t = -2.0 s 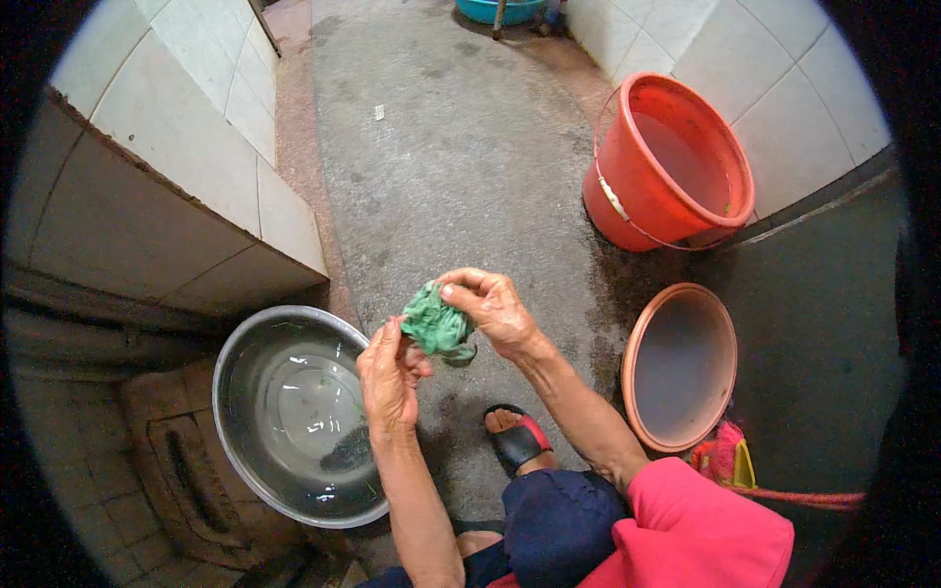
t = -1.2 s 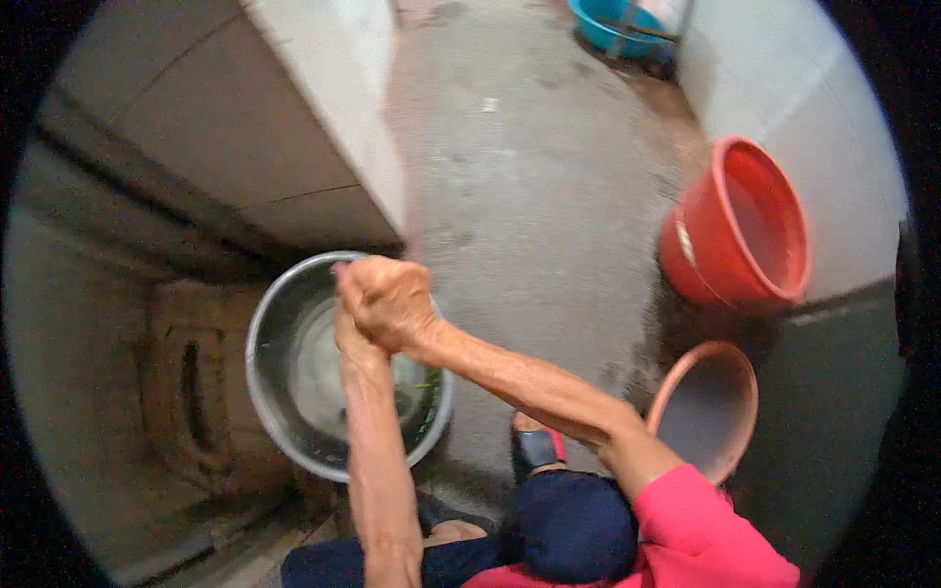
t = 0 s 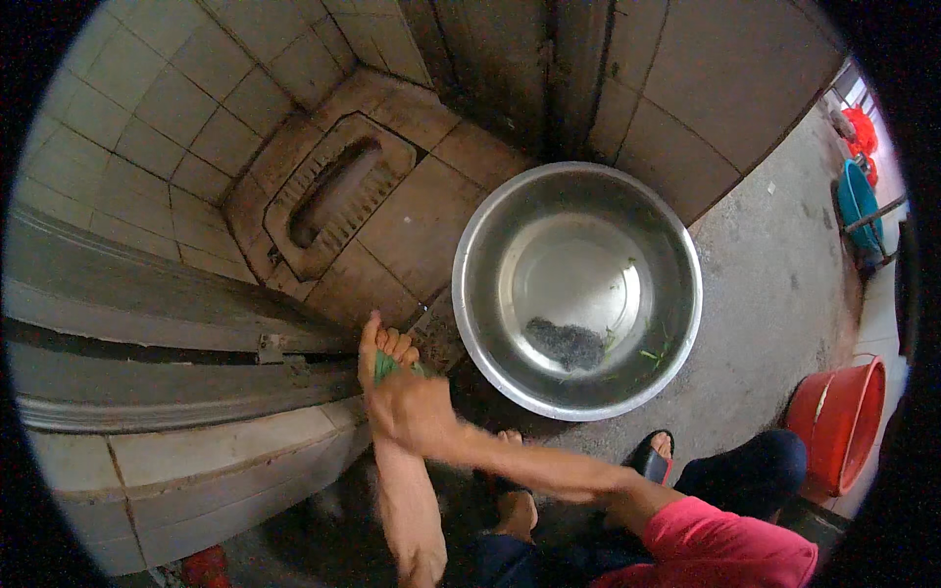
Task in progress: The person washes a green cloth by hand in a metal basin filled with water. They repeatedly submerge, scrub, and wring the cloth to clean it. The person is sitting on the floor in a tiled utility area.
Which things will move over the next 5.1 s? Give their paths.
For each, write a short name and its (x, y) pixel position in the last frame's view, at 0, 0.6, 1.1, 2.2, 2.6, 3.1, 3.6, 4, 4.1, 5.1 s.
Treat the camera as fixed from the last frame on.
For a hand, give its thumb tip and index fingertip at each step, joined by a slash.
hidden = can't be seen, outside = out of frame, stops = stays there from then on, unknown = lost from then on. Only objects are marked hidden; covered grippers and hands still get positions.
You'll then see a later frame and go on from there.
green cloth: (391, 366) (401, 396) (457, 353) (752, 346) (727, 305) (712, 361) (709, 371) (730, 366) stops
left hand: (376, 326)/(393, 326) (378, 343)/(394, 346) (441, 308)/(465, 292) (722, 302)/(727, 311) (728, 306)/(716, 325) (725, 316)/(718, 336) (719, 321)/(721, 341) (727, 311)/(724, 342) (731, 304)/(730, 329) (730, 305)/(732, 335)
right hand: (382, 359)/(390, 356) (383, 385)/(392, 374) (438, 296)/(445, 298) (772, 348)/(766, 342) (733, 318)/(721, 342) (743, 326)/(727, 346) (732, 335)/(719, 346) (755, 332)/(732, 344) (761, 336)/(740, 345) (758, 330)/(741, 338)

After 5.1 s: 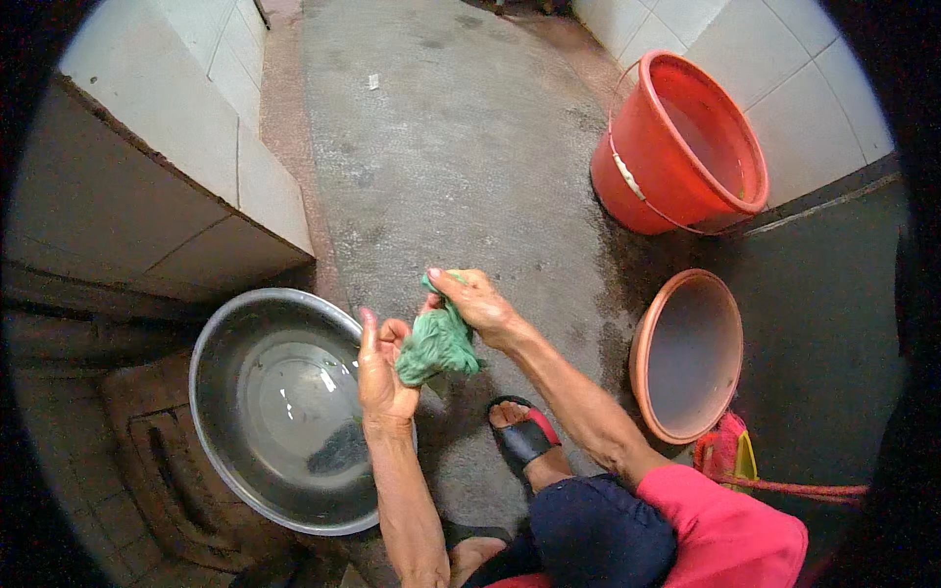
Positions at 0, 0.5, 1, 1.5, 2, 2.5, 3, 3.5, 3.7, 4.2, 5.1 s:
green cloth: (437, 343) (482, 301) (478, 351) (459, 354) (463, 298) (422, 310) (425, 330) (443, 341) (450, 345) (436, 316) (465, 345)
left hand: (365, 313)/(397, 332) (391, 335)/(406, 332) (377, 288)/(395, 325) (367, 286)/(385, 322) (371, 325)/(376, 322) (311, 312)/(337, 303) (373, 294)/(390, 309) (382, 282)/(389, 317) (406, 289)/(416, 312) (362, 277)/(407, 287) (382, 284)/(406, 308)
right hand: (425, 278)/(424, 299) (533, 221)/(513, 234) (377, 353)/(377, 323) (370, 308)/(388, 318) (516, 194)/(506, 204) (463, 273)/(457, 258) (379, 324)/(390, 325) (390, 310)/(404, 318) (412, 292)/(420, 309) (438, 287)/(448, 300) (379, 298)/(386, 299)

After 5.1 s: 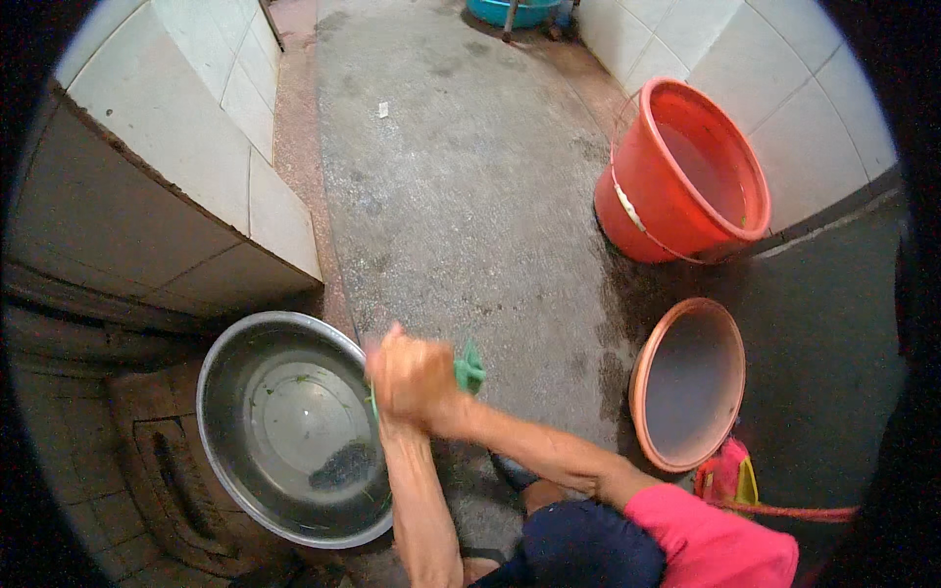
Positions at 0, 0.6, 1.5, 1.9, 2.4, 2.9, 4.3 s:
green cloth: (468, 370) (434, 381) (469, 328) (472, 325) (446, 328) hidden (420, 393)
left hand: (391, 309)/(413, 333) (406, 325)/(424, 335) (422, 362)/(430, 358) (425, 326)/(457, 314) (386, 341)/(386, 324) (370, 321)/(392, 349) (382, 333)/(402, 362)
right hand: (387, 321)/(394, 323) (398, 295)/(414, 322) (500, 270)/(499, 287) (498, 285)/(483, 289) (472, 305)/(453, 295) (394, 367)/(404, 367) (390, 364)/(406, 363)

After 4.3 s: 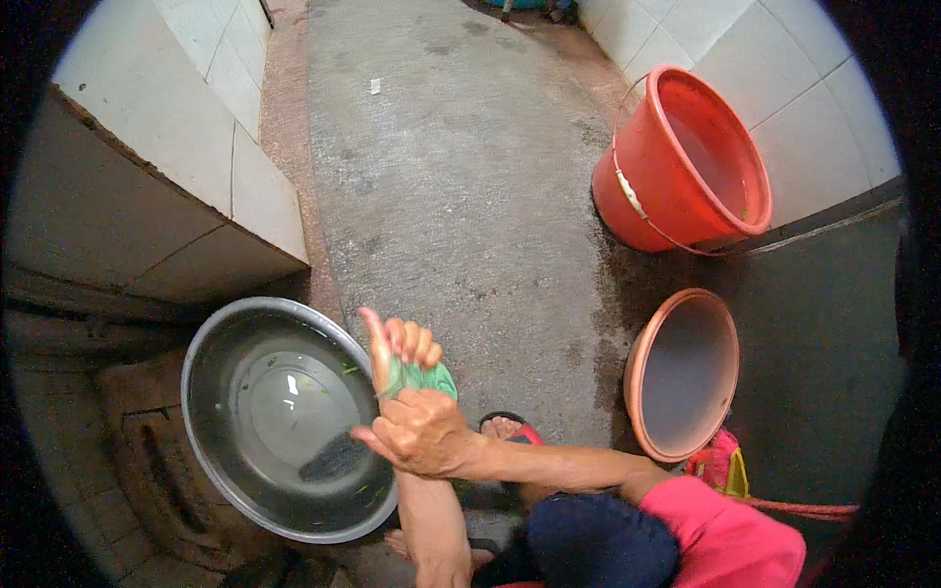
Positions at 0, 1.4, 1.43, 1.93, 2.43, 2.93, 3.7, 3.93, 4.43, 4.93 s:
green cloth: (422, 381) (433, 371) (433, 371) (440, 379) (481, 333) (454, 302) (441, 328) (445, 339) (438, 345) (433, 323)
left hand: (382, 316)/(403, 347) (385, 322)/(400, 348) (383, 321)/(394, 351) (406, 321)/(427, 329) (472, 379)/(470, 356) (323, 406)/(337, 344) (334, 359)/(397, 307) (343, 357)/(410, 314) (379, 325)/(413, 322) (417, 308)/(438, 323)
right hand: (390, 350)/(407, 349) (424, 301)/(427, 315) (402, 321)/(406, 330) (409, 303)/(419, 318) (513, 243)/(501, 265) (558, 175)/(561, 150) (497, 313)/(503, 281) (493, 317)/(461, 320) (454, 323)/(455, 313) (423, 328)/(435, 328)

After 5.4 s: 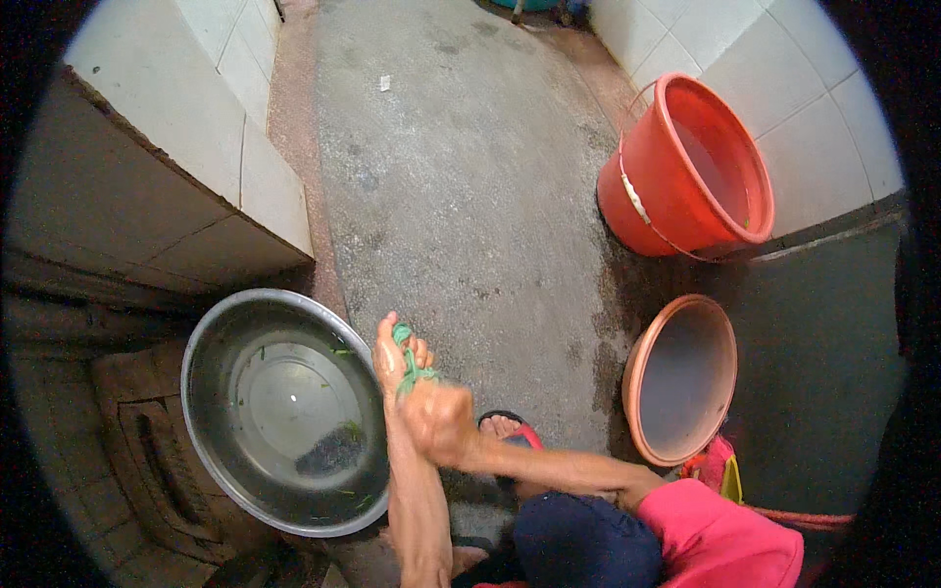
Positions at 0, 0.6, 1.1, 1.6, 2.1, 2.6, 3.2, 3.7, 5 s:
green cloth: (412, 365) (450, 340) (454, 377) (458, 409) (475, 359) (477, 377) (465, 358) (419, 365) (428, 333)
left hand: (390, 325)/(406, 334) (417, 325)/(441, 309) (428, 388)/(441, 373) (423, 399)/(443, 378) (429, 347)/(461, 320) (443, 313)/(464, 330) (450, 330)/(456, 331) (417, 315)/(434, 325) (342, 300)/(393, 296)
right hand: (405, 380)/(416, 394) (454, 267)/(450, 301) (388, 352)/(393, 348) (332, 394)/(360, 411) (480, 302)/(488, 308) (439, 328)/(451, 315) (446, 322)/(457, 330) (413, 325)/(428, 335) (450, 293)/(434, 298)

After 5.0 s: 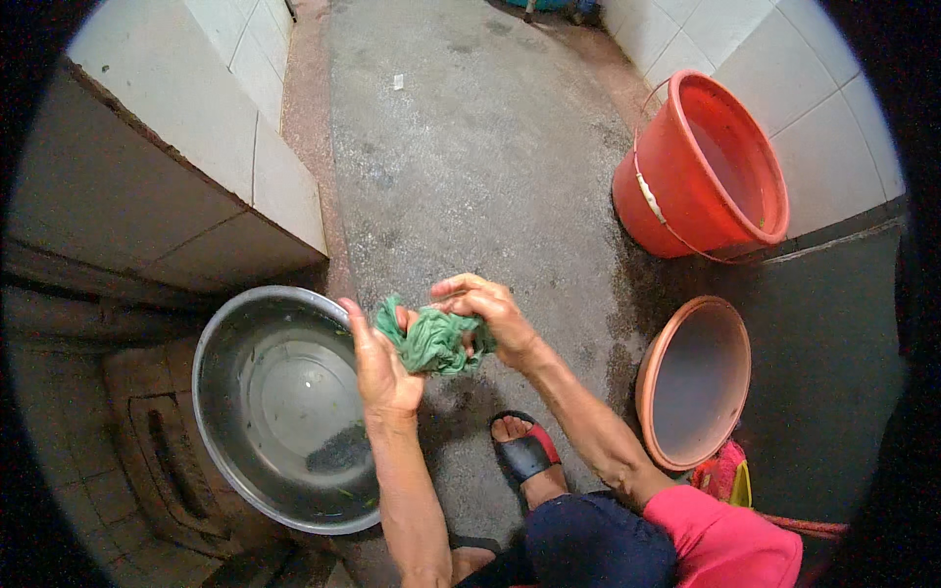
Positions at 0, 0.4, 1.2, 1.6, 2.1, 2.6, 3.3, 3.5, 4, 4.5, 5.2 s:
green cloth: (434, 337) (451, 326) (436, 340) (428, 348) (450, 318) (449, 342) (441, 337) (411, 339) (424, 365) (439, 357) (463, 349)
left hand: (348, 303)/(399, 300) (441, 335)/(423, 310) (410, 308)/(432, 331) (354, 310)/(389, 306) (394, 316)/(403, 312) (405, 317)/(429, 304) (386, 312)/(406, 299) (394, 309)/(420, 315) (393, 318)/(407, 331) (391, 339)/(413, 333) (406, 315)/(444, 302)
right hand: (456, 297)/(440, 302) (486, 294)/(476, 285) (420, 337)/(438, 346) (423, 347)/(448, 347) (491, 252)/(479, 268) (430, 298)/(428, 303) (453, 278)/(466, 299) (396, 358)/(405, 341) (398, 380)/(412, 386) (454, 286)/(460, 303) (455, 261)/(459, 293)

